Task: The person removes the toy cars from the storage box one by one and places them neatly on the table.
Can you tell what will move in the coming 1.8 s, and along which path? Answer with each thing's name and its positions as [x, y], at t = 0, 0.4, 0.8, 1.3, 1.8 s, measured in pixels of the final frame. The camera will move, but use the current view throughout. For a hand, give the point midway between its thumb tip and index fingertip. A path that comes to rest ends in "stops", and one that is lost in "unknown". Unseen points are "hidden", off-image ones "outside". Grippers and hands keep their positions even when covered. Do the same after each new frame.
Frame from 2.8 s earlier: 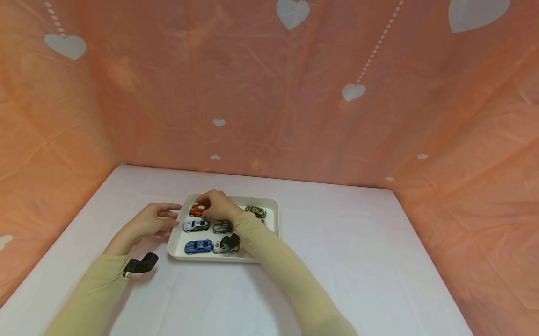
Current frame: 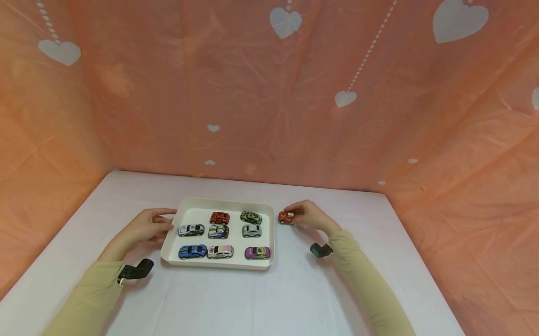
right hand: [286, 217] [285, 217] [284, 217] [283, 204] [260, 196]

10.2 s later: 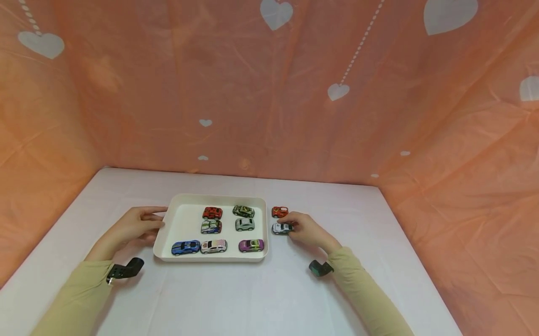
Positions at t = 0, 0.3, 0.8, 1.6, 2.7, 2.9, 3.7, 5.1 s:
right hand: [281, 228] [280, 228] [280, 227] [279, 219] [217, 212] [206, 215] [181, 229] [180, 247]

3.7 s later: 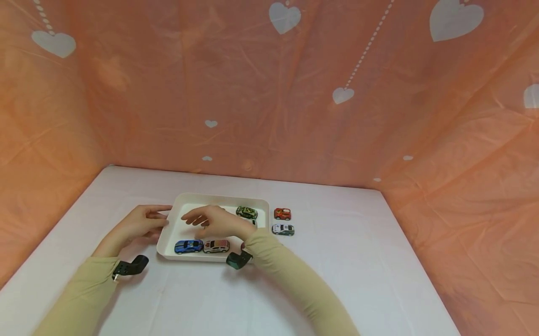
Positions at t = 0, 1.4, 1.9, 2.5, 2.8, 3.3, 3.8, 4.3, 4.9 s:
blue toy car: [189, 246] [189, 246] [187, 247] [188, 247] [192, 240] [219, 233] [250, 232] [280, 236] [286, 241]
right hand: [185, 229] [183, 246] [184, 247] [185, 248] [190, 241] [215, 234] [248, 233] [277, 236] [283, 242]

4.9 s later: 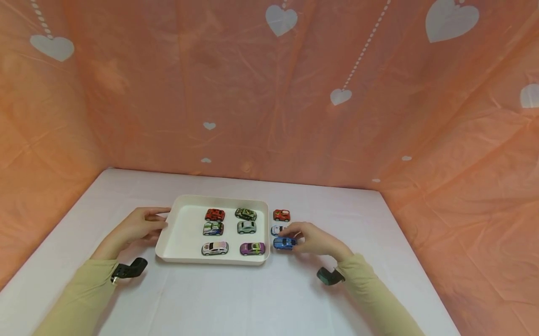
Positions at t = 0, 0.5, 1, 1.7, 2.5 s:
right hand: [282, 244] [283, 249] [283, 250] [286, 238] [254, 204]

